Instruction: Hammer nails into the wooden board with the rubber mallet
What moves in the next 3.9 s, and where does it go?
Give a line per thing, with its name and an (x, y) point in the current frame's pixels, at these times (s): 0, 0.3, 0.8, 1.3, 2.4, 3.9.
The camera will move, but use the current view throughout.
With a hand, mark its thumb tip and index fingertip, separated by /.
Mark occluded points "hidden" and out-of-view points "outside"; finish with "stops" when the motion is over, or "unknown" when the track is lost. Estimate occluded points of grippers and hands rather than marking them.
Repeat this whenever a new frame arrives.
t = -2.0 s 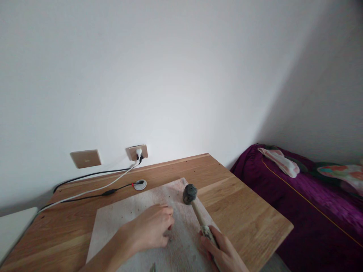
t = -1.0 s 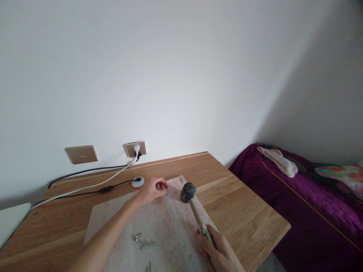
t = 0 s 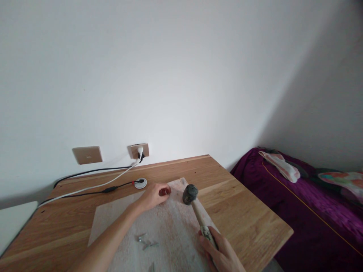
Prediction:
rubber mallet with wooden handle: (199, 215) (199, 215) (199, 215) (195, 209) (185, 205) (185, 207)
left hand: (167, 196)/(170, 197) (167, 195)/(170, 197) (168, 196)/(170, 197) (167, 197)/(172, 189) (167, 197)/(171, 191) (168, 197)/(173, 188)
right hand: (199, 232)/(197, 237) (199, 232)/(197, 237) (198, 232)/(198, 238) (195, 229)/(195, 232) (184, 222)/(186, 227) (185, 223)/(186, 229)

